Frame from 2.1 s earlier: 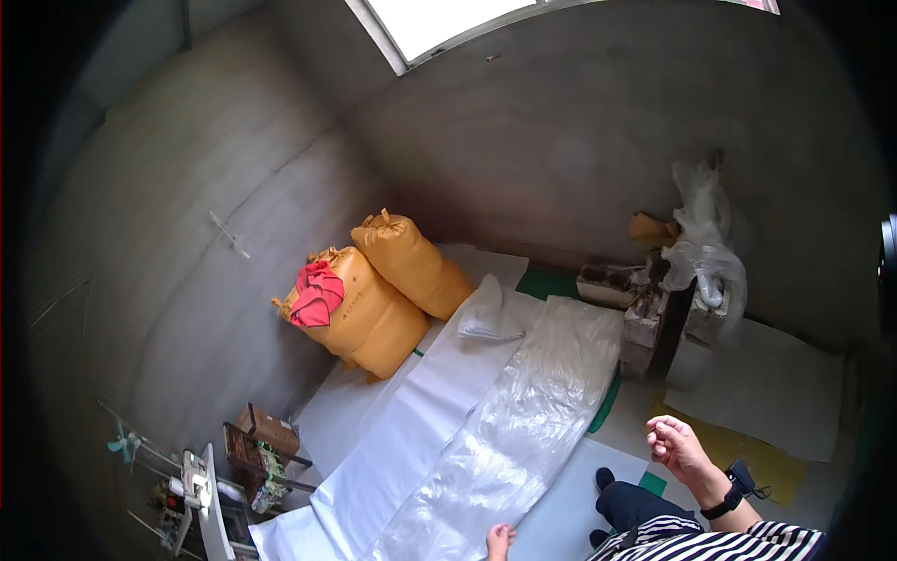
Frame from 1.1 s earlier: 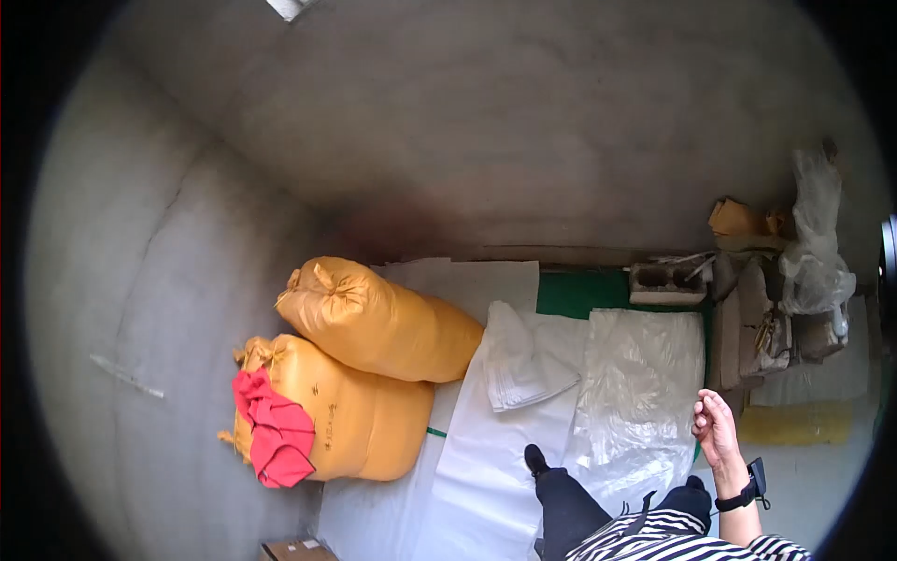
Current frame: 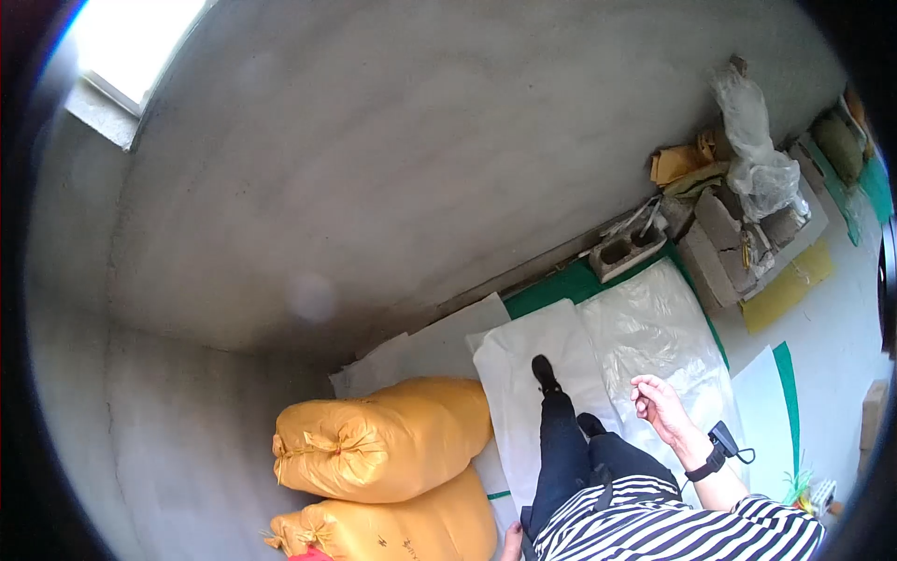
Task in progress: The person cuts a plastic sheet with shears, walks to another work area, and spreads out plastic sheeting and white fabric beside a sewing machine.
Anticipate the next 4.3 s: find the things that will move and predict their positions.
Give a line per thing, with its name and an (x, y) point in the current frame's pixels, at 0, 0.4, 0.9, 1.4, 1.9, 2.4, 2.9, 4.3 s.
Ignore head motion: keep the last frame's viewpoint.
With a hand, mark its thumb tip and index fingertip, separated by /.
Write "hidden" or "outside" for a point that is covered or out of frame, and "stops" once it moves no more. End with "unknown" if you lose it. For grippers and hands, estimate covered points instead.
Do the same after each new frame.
left hand: (524, 529)/(524, 525) (515, 466)/(518, 462) unknown
right hand: (644, 381)/(636, 380) (681, 390)/(674, 384) unknown

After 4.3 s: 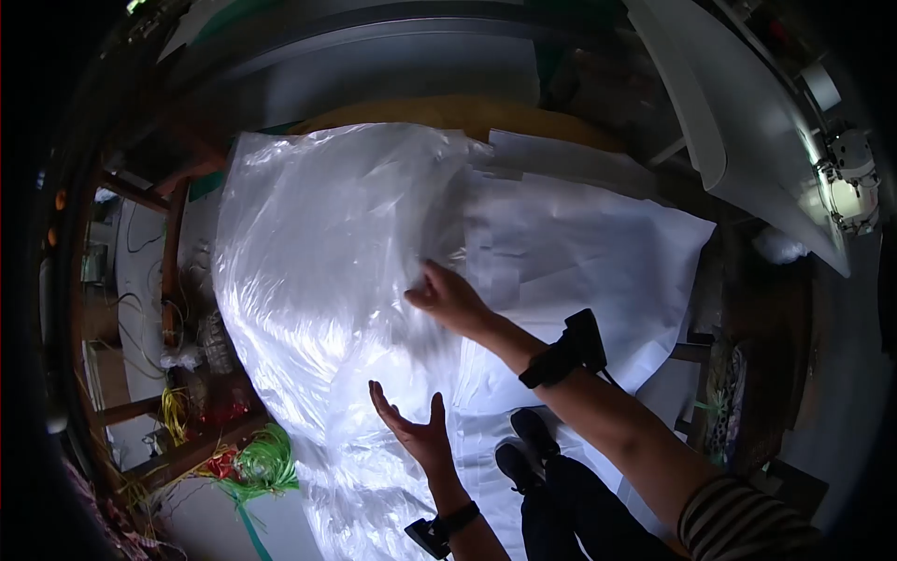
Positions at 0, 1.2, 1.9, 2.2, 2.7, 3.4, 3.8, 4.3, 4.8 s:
long clear plastic sheeting: (348, 295) (349, 308) (364, 374) (364, 417) (382, 419) (408, 318) stops
left hand: (435, 394)/(379, 380) (359, 383)/(344, 371) (503, 294)/(499, 268) (505, 290)/(493, 272) (543, 411)/(530, 378) (541, 490)/(533, 473) (551, 520)/(545, 506) (561, 518)/(557, 495) (614, 256)/(609, 223)
right hand: (410, 291)/(421, 277) (441, 299)/(429, 299) (535, 184)/(529, 161) (551, 203)/(529, 205) (566, 239)/(561, 219) (623, 260)/(632, 250) (562, 243)/(567, 216) (633, 416)/(636, 394) (756, 310)/(758, 305)

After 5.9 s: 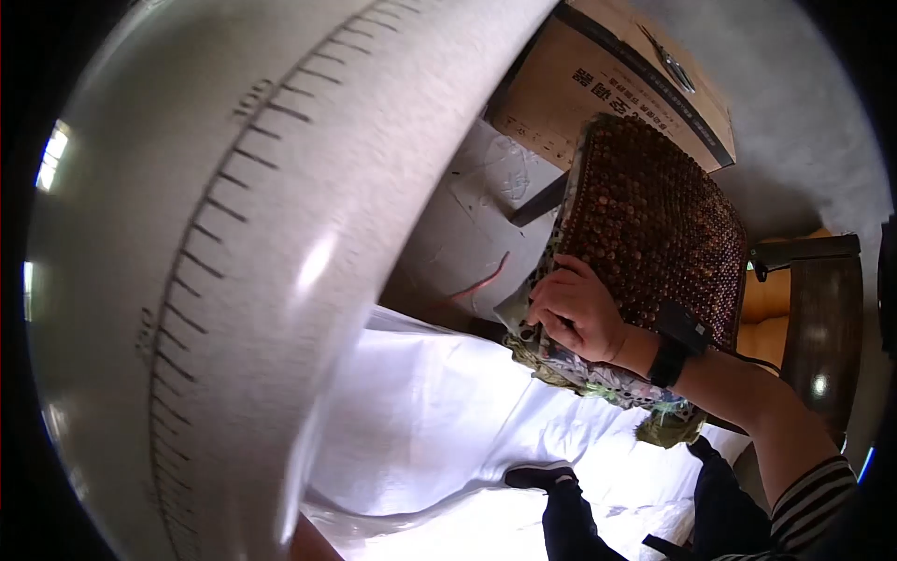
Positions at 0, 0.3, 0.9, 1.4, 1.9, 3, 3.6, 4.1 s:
long clear plastic sheeting: (435, 537) (417, 546) (373, 521) stops
left hand: (250, 414)/(230, 410) (251, 426)/(215, 410) (680, 551)/(673, 540) unknown
right hand: (542, 312)/(545, 317) (543, 315)/(555, 319) (638, 400)/(641, 367) unknown

